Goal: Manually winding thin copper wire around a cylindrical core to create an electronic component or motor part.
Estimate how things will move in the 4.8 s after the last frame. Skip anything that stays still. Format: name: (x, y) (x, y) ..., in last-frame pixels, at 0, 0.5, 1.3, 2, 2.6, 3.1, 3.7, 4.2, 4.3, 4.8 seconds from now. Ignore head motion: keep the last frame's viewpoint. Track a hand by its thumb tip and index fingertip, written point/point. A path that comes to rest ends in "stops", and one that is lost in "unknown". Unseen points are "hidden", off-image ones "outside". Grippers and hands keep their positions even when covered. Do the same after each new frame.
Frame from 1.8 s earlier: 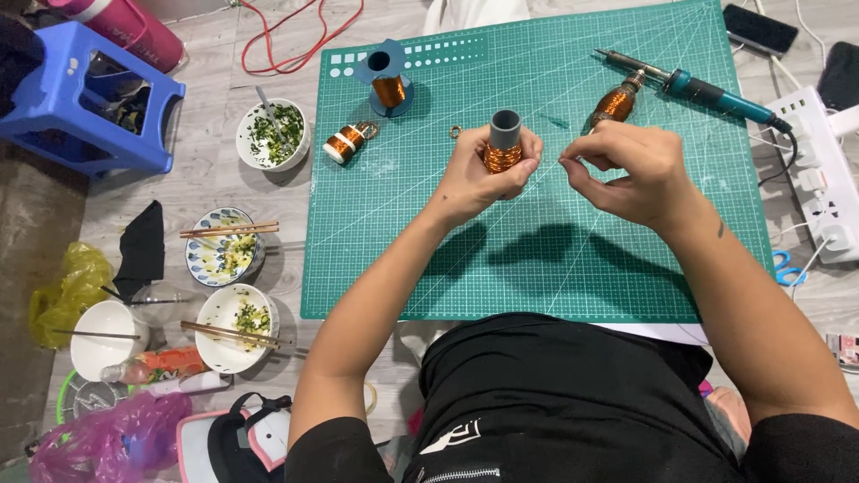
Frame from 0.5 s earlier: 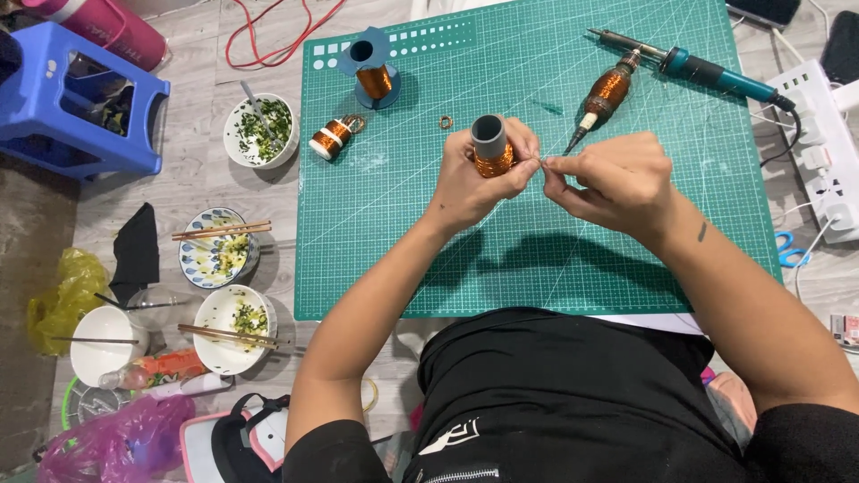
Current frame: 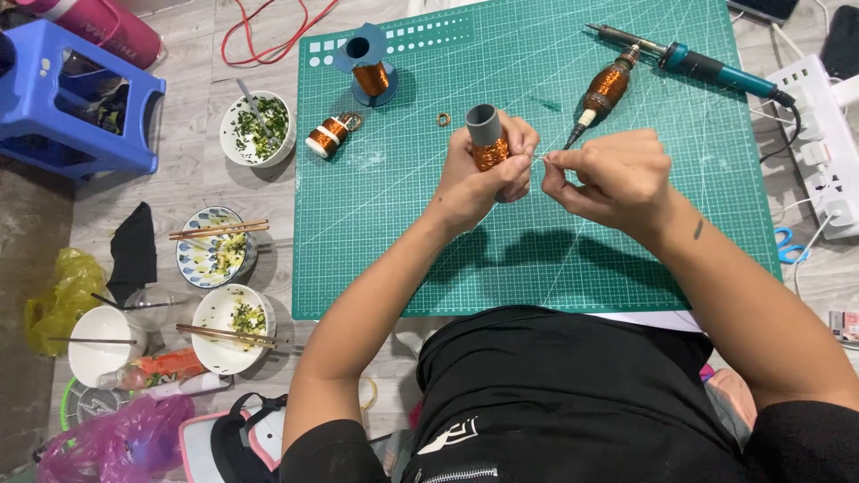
grey tube wound with copper wire: (490, 145) (495, 152) (495, 157) (501, 158) (502, 157) (481, 137) (488, 147) (489, 154) stops
left hand: (528, 156)/(518, 154) (517, 157)/(523, 157) (527, 164)/(526, 168) (531, 167)/(531, 169) (534, 164)/(535, 167) (513, 139)/(512, 139) (530, 157)/(530, 152) (535, 162)/(534, 156) (537, 163)/(534, 156) (541, 158)/(535, 154)
right hand: (552, 148)/(554, 159) (568, 137)/(566, 144) (556, 153)/(553, 160) (545, 154)/(533, 161) (551, 145)/(538, 151) (549, 143)/(544, 152) (568, 134)/(565, 145) (568, 141)/(564, 150) (567, 142)/(564, 152) (562, 150)/(562, 153)

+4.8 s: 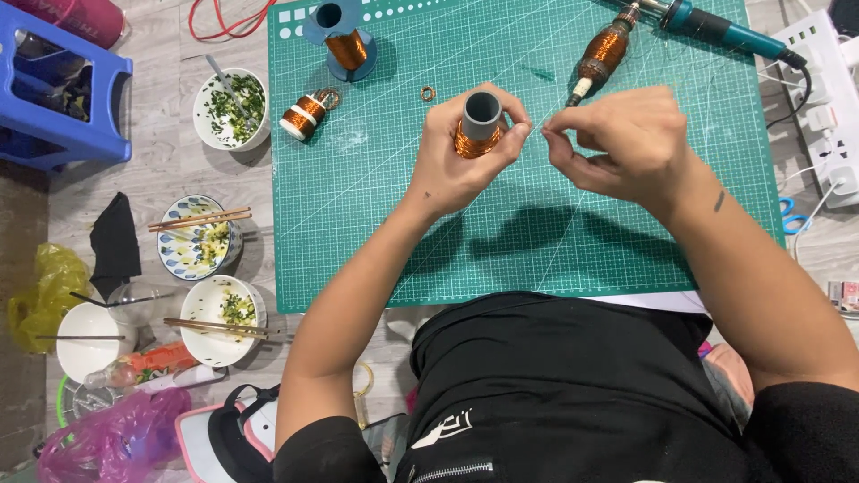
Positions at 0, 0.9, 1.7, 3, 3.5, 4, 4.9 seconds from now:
left hand: (530, 135)/(524, 131) (542, 141)/(537, 143) (532, 140)/(527, 142) (520, 120)/(516, 110) (531, 138)/(525, 133) (537, 143)/(516, 147) (526, 150)/(512, 147)
right hand: (554, 126)/(554, 128) (558, 134)/(554, 127) (546, 115)/(553, 109) (576, 102)/(567, 113) (542, 138)/(543, 115) (540, 135)/(546, 105) (541, 146)/(539, 107)

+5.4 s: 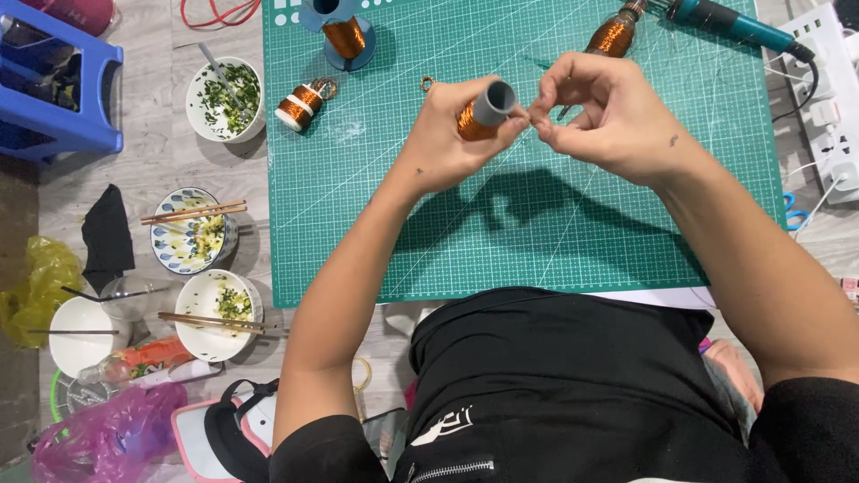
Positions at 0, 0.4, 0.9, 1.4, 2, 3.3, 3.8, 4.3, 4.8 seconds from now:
grey tube wound with copper wire: (479, 117) (436, 88) (442, 107) (455, 105) (464, 105) (462, 105) (443, 84) (449, 83) (484, 127)
left hand: (528, 128)/(514, 127) (488, 94)/(479, 95) (485, 115)/(478, 109) (499, 115)/(497, 103) (502, 116)/(503, 105) (500, 124)/(497, 120) (480, 101)/(477, 91) (477, 95)/(473, 94) (503, 156)/(506, 146)
right hand: (542, 136)/(544, 106) (557, 122)/(553, 90) (548, 117)/(551, 110) (545, 115)/(543, 108) (527, 119)/(535, 114) (537, 101)/(542, 97) (578, 122)/(581, 119) (605, 124)/(618, 123) (554, 159)/(540, 131)

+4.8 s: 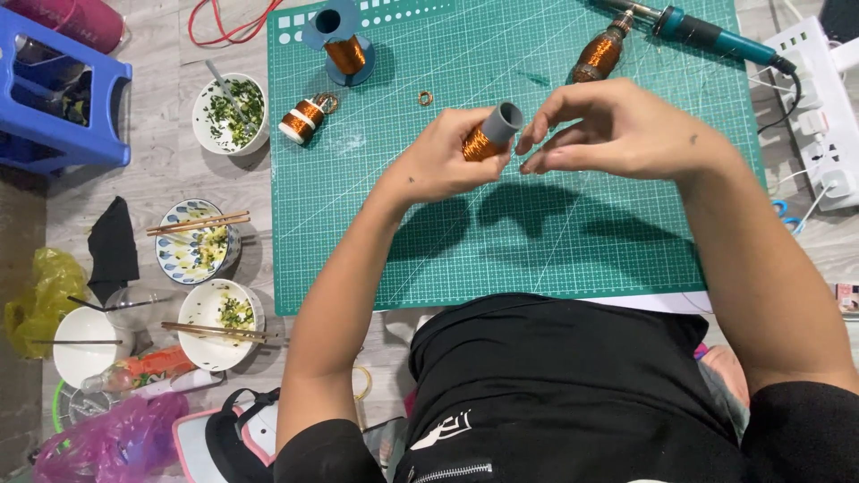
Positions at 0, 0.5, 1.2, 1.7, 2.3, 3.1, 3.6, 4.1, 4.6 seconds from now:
grey tube wound with copper wire: (485, 138) (481, 125) (448, 102) (419, 89) (395, 85) (364, 76) (418, 107) (499, 157) (494, 151)
left hand: (503, 166)/(506, 156) (502, 144)/(503, 135) (474, 122)/(471, 116) (453, 104)/(446, 99) (429, 93)/(422, 89) (397, 87)/(391, 83) (441, 131)/(439, 129) (530, 179)/(507, 170) (522, 168)/(505, 168)
right hand: (552, 169)/(539, 142) (520, 149)/(534, 129) (525, 163)/(518, 125) (522, 148)/(504, 130) (530, 132)/(517, 137) (552, 177)/(549, 177) (627, 258)/(621, 230) (545, 175)/(540, 151) (545, 188)/(562, 159)

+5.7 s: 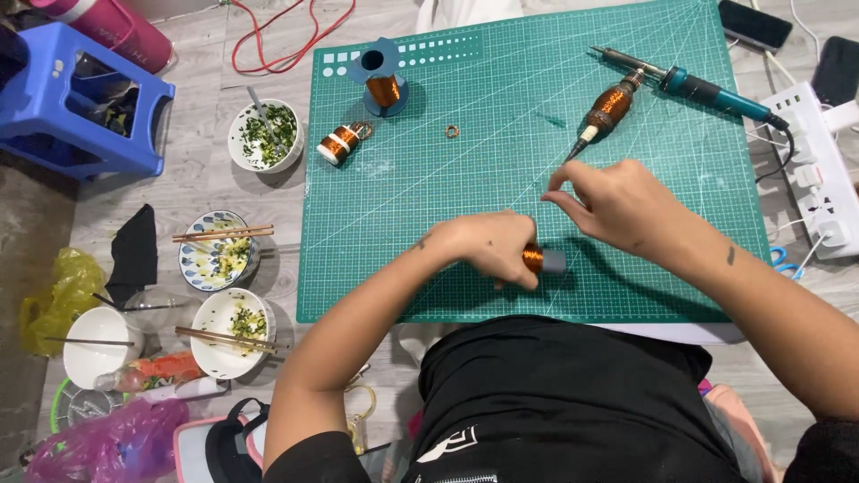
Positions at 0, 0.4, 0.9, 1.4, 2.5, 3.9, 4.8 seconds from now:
grey tube wound with copper wire: (523, 256) (519, 170) (520, 249) (503, 164) (515, 246) (501, 222) (496, 220)
left hand: (526, 278)/(513, 274) (530, 199)/(518, 190) (529, 268)/(518, 261) (522, 191)/(506, 198) (532, 260)/(508, 262) (499, 238)/(526, 211) (473, 260)/(476, 228)
right hand: (557, 193)/(555, 183) (558, 229)/(559, 229) (552, 198)/(553, 197) (553, 216)/(548, 216) (538, 212)/(536, 211) (553, 202)/(550, 193) (791, 317)/(768, 317)

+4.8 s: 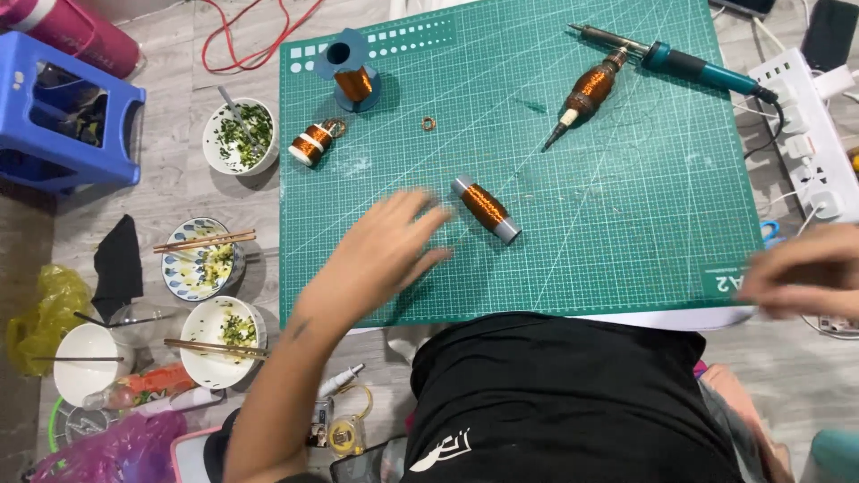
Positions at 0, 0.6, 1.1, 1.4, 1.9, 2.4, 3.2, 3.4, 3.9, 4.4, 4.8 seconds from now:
grey tube wound with copper wire: (486, 209) (486, 209) (486, 209) (486, 209) (486, 209) (486, 209) (486, 209) (486, 209) (467, 220) (485, 276) (473, 207)
left hand: (445, 258)/(446, 225) (381, 350)/(372, 349) (384, 327)/(376, 334) (367, 316)/(361, 325) (375, 302)/(367, 316) (427, 321)/(413, 352) (449, 250)/(475, 222) (461, 230)/(486, 212) (473, 234)/(482, 204) (500, 291)/(487, 252) (488, 218)/(468, 182)
right hand: (767, 293)/(745, 294) (685, 331)/(681, 327) (648, 331)/(648, 322) (649, 330)/(649, 318) (649, 329)/(653, 312) (643, 334)/(650, 306) (604, 310)/(593, 304) (531, 239)/(503, 213) (500, 217)/(493, 225) (518, 227)/(521, 235) (519, 228)/(512, 230)

